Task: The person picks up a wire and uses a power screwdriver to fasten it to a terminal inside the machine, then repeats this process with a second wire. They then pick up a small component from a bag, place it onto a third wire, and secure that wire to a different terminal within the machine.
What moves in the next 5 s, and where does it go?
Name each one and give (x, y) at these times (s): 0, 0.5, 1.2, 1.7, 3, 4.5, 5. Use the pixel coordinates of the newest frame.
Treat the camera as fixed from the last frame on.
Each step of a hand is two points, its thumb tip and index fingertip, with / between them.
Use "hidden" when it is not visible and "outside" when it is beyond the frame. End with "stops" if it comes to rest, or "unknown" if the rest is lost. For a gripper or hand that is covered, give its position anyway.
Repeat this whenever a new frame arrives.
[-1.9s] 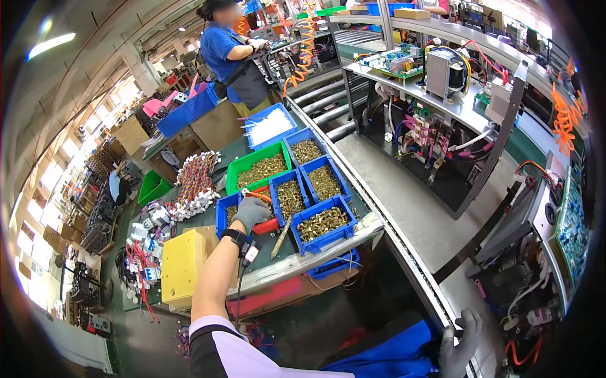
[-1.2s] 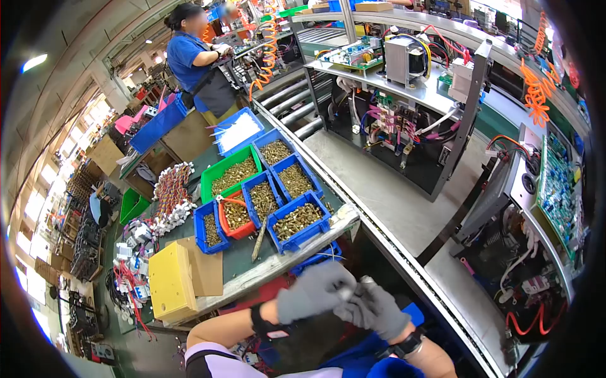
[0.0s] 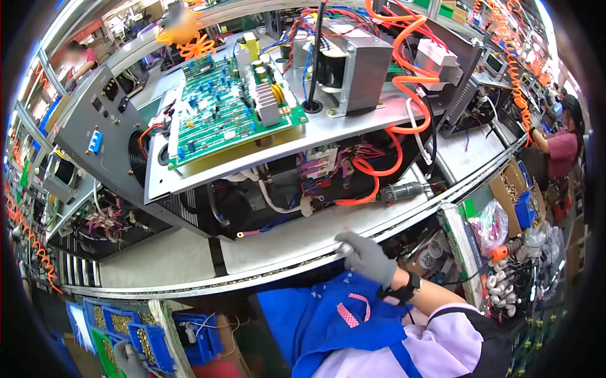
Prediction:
red wire with ring terminal: (320, 201) (320, 201) (320, 201) hidden hidden hidden (347, 200)
small brass screw: hidden hidden (367, 233) (386, 234) hidden hidden hidden
left hand: (126, 341)/(128, 341) (310, 258)/(311, 255) (364, 219)/(359, 226) (349, 191)/(332, 199) (324, 192)/(317, 189) (322, 192)/(316, 195) (348, 189)/(344, 188)
right hand: (341, 251)/(334, 243) (352, 224)/(352, 211) (374, 239)/(369, 227) (389, 241)/(384, 232) (380, 222)/(376, 217) (375, 217)/(372, 216) (378, 194)/(364, 187)

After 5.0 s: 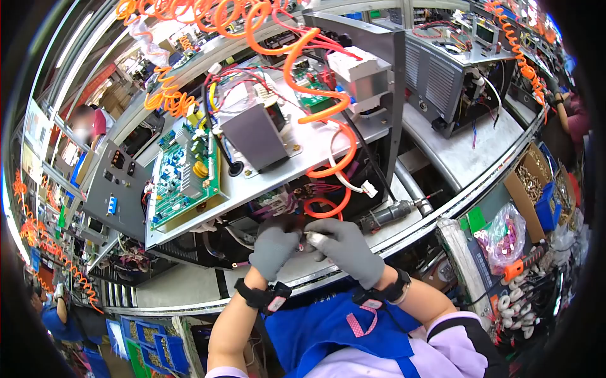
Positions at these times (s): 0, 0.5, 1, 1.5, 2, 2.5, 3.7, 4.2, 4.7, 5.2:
red wire with ring terminal: (301, 238) (319, 240) (309, 243) (300, 244) (299, 243) (283, 247) (294, 225) stops
small brass screw: hidden (334, 248) (308, 245) (300, 246) hidden hidden hidden hidden hidden hidden
left hand: (299, 229)/(300, 227) (305, 238)/(319, 236) (302, 238)/(310, 240) (299, 237)/(300, 248) (292, 246)/(305, 253) (240, 260)/(248, 263) (280, 236)/(275, 236) (276, 237)/(274, 237) (273, 232)/(274, 232) (272, 230)/(273, 226)
right hand: (314, 237)/(307, 229) (342, 254)/(340, 245) (310, 251)/(310, 240) (298, 252)/(295, 242) (297, 240)/(296, 232) (288, 242)/(283, 237) (292, 224)/(296, 211) (288, 222)/(286, 207) (283, 218)/(287, 205) (286, 213)/(285, 203)

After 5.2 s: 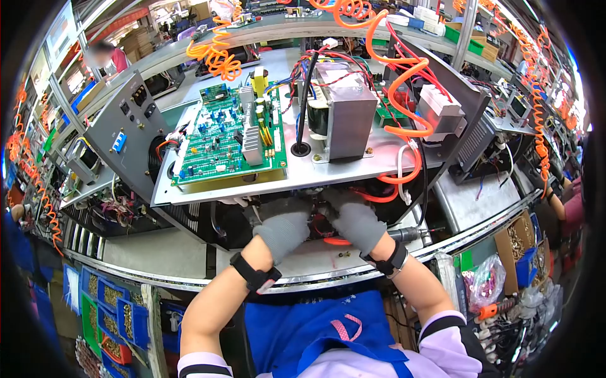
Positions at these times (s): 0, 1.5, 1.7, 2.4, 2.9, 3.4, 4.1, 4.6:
silver pneumatic screwdriver with orange coiled hose: (403, 234) (403, 234) (403, 234) (401, 233) (430, 253) (406, 315) (356, 299) (356, 301)
left hand: (302, 222)/(302, 218) (305, 199)/(312, 214) (307, 198)/(315, 214) (308, 197)/(315, 212) (307, 197)/(315, 205) (299, 201)/(310, 195) (296, 197)/(316, 195) (304, 207)/(318, 197)
right hand: (322, 209)/(322, 199) (386, 264)/(385, 255) (404, 240)/(400, 244) (404, 223)/(404, 227) (449, 245)/(437, 241) (421, 312)/(391, 300) (363, 295)/(335, 283) (375, 279)/(336, 285)

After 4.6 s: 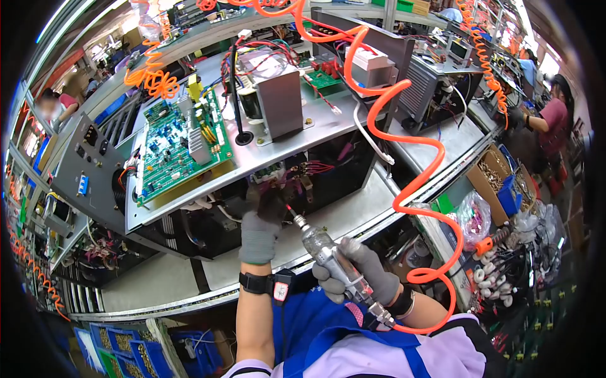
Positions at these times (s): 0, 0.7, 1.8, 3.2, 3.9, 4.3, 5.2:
silver pneumatic screwdriver with orange coiled hose: (336, 266) (332, 256) (333, 259) (321, 275) (329, 278) (330, 281) (331, 267)
left hand: (263, 193)/(275, 181) (257, 188)/(269, 178) (269, 187)/(273, 182) (309, 294)/(315, 299) (347, 292)/(345, 285) (340, 293)/(341, 286) (335, 297)/(332, 287)
right hand: (348, 240)/(314, 257) (331, 267)/(316, 229) (322, 281)/(323, 227) (316, 277)/(299, 245) (318, 285)/(301, 260) (320, 300)/(304, 267) (329, 252)/(308, 252)

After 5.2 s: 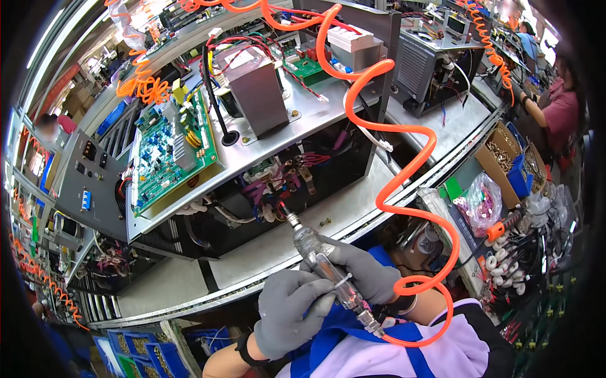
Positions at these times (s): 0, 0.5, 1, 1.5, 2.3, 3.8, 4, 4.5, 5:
silver pneumatic screwdriver with orange coiled hose: (326, 267) (327, 267) (323, 268) (318, 270) (300, 277) (330, 284) (390, 267) (386, 284) (383, 283)
small brass screw: (322, 223) (322, 223) (322, 223) (322, 223) (322, 223) (322, 223) (322, 223) (317, 238) (311, 249)
left hand: (332, 297)/(328, 288) (257, 237)/(262, 231) (278, 200)/(269, 189) (236, 213)/(264, 189) (246, 222)/(261, 190) (274, 218)/(279, 211) (311, 232)/(305, 224) (313, 231)/(317, 228) (302, 245)/(310, 244)
right hand: (324, 250)/(304, 251) (325, 243)/(303, 250) (321, 257)/(302, 253) (316, 260)/(297, 255) (291, 272)/(285, 252) (329, 281)/(306, 264) (398, 256)/(367, 256) (388, 297)/(365, 271) (391, 295)/(359, 277)

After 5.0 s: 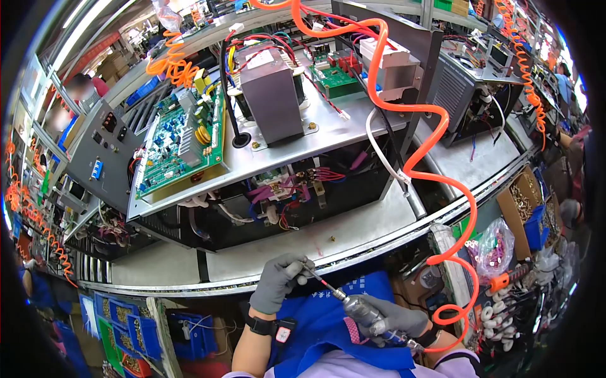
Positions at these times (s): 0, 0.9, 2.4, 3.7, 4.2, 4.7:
silver pneumatic screwdriver with orange coiled hose: (369, 318) (356, 305) (280, 294) (311, 300) (328, 280) (313, 278)
small brass screw: (306, 266) (300, 217) hidden hidden hidden hidden
left hand: (297, 261)/(306, 260) (302, 218)/(301, 209) (253, 290)/(269, 295) (282, 303)/(295, 307) (296, 197)/(299, 194) (302, 198)/(310, 202)
right hand: (373, 333)/(347, 305) (359, 320)/(338, 282) (266, 292)/(274, 272) (308, 278)/(292, 293) (325, 276)/(310, 279) (308, 276)/(302, 279)

